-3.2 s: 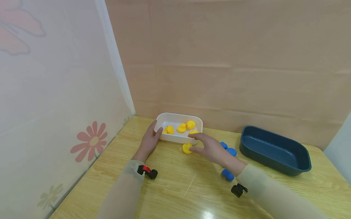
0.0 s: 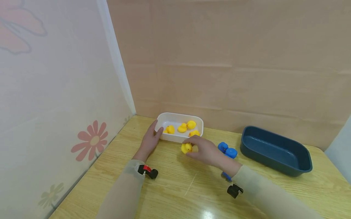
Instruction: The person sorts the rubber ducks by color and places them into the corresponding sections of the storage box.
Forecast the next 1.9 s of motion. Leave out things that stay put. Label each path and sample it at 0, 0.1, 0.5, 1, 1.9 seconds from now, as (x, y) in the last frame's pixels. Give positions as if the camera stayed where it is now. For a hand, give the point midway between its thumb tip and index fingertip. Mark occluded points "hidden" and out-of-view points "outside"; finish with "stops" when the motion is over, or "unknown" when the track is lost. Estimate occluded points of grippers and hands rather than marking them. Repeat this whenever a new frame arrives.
yellow rubber duck: (186, 148) (187, 145) (190, 137) (192, 137) (192, 131)
right hand: (188, 151) (188, 149) (192, 140) (194, 139) (192, 133)

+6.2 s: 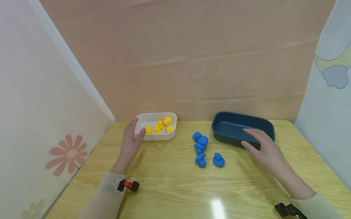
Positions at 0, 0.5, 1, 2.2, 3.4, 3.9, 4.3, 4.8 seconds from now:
dark blue plastic tub: (243, 130) (243, 130) (243, 132) (234, 127) hidden (231, 126) stops
blue rubber duck: (197, 137) (197, 137) (197, 137) (197, 137) (195, 137) (193, 134) (193, 131) (202, 127)
left hand: (142, 125) (165, 126) (187, 130) (199, 133) (199, 138) (197, 134) (198, 131) (206, 126)
right hand: (247, 137) (263, 135) (275, 135) (262, 127) unknown

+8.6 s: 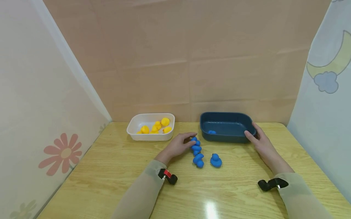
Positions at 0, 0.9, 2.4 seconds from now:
blue rubber duck: (195, 142) (195, 142) (202, 128)
left hand: (199, 139) (200, 140) (205, 129)

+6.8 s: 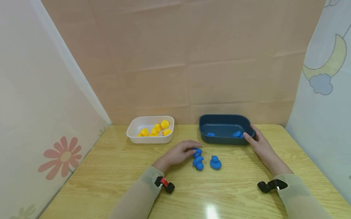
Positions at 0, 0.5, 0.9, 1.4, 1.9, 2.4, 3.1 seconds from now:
blue rubber duck: (197, 153) (197, 153) (197, 151) (196, 150) (196, 150) (197, 144) (206, 128)
left hand: (202, 150) (202, 152) (201, 150) (199, 148) (199, 147) (199, 141) (208, 125)

